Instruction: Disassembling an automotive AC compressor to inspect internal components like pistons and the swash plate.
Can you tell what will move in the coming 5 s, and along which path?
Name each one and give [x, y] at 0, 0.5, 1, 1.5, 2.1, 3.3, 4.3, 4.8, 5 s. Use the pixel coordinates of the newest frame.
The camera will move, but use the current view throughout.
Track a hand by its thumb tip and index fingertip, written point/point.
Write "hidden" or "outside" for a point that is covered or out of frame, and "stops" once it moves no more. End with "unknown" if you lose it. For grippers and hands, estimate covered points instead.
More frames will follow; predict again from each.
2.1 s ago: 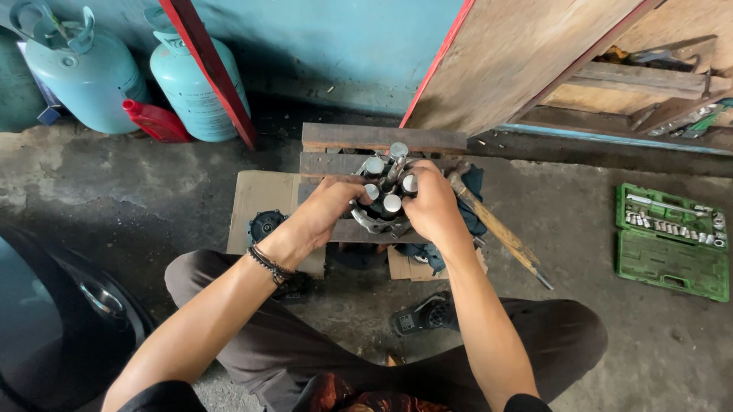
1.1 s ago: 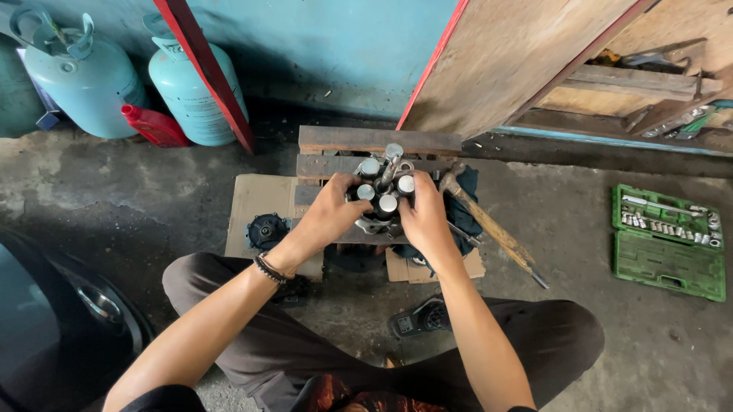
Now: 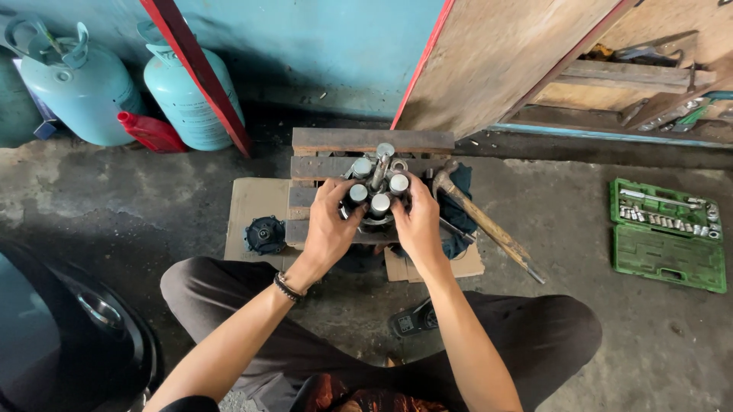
right hand: [389, 197]/[396, 171] [390, 196]/[394, 175] [391, 197]/[399, 174] [391, 198]/[394, 178] [392, 199]/[398, 176] [387, 200]/[391, 185] stops

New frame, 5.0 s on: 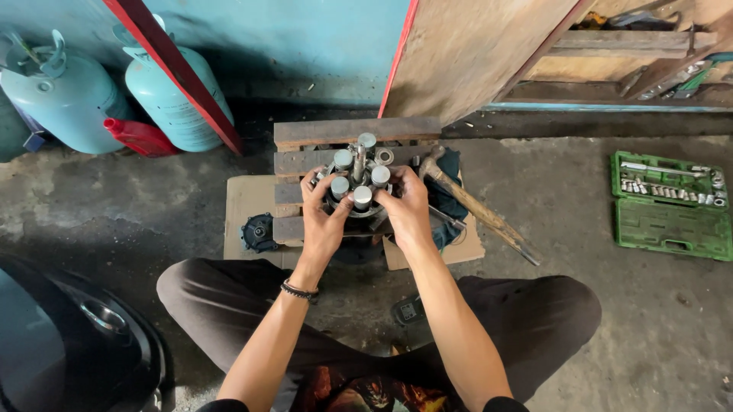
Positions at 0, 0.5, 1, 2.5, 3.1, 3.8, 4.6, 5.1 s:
left hand: [355, 190]/[346, 175] [357, 193]/[347, 174] [359, 194]/[349, 173] [354, 195]/[344, 172] [339, 187]/[342, 169] [336, 177]/[342, 180] stops

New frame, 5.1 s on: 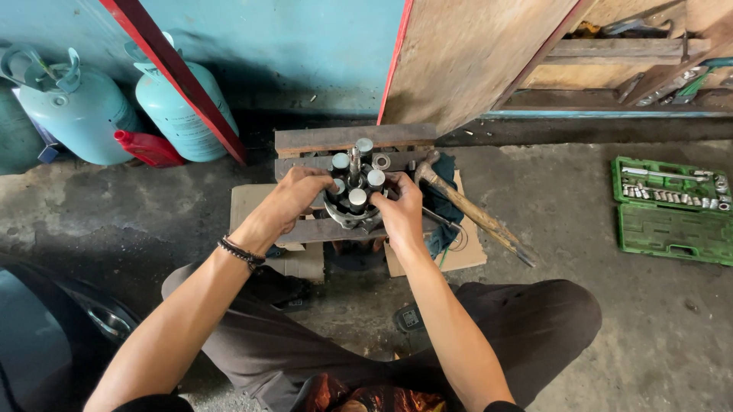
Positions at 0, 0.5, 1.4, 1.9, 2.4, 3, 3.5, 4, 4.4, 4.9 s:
left hand: [335, 185]/[339, 182] [348, 181]/[345, 176] [340, 181]/[333, 181] [339, 183]/[333, 182] [342, 181]/[333, 182] [343, 177]/[335, 178] stops
right hand: [371, 190]/[375, 179] [373, 195]/[376, 178] [374, 192]/[378, 180] [372, 199]/[393, 175] [379, 203]/[374, 194] stops

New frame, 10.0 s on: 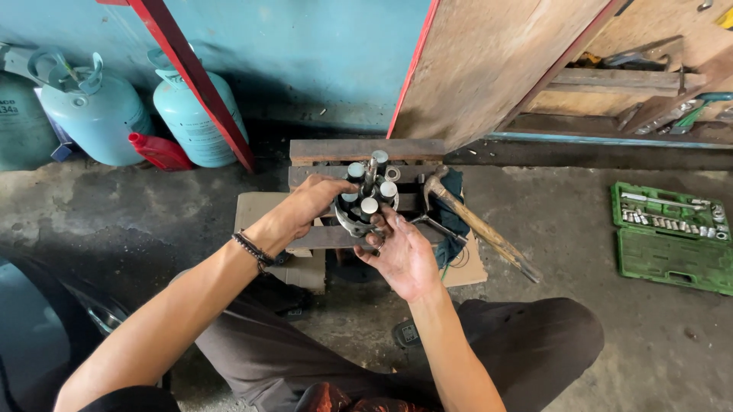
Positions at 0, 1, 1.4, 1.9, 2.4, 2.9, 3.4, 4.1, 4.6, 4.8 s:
left hand: [364, 184]/[348, 182] [362, 188]/[356, 186] [362, 188]/[358, 186] [364, 185]/[357, 181] [363, 190]/[357, 182] [359, 184]/[355, 183] [372, 187]/[353, 182] [349, 196]/[341, 182] [357, 162]/[361, 138] [373, 157]/[385, 142]
right hand: [400, 216]/[385, 209] [398, 215]/[383, 207] [399, 215]/[384, 207] [397, 219]/[384, 209] [399, 218]/[387, 211] [401, 215]/[387, 208] [399, 219]/[385, 208] [398, 226]/[393, 211] [407, 185]/[406, 176] [401, 174]/[401, 160]

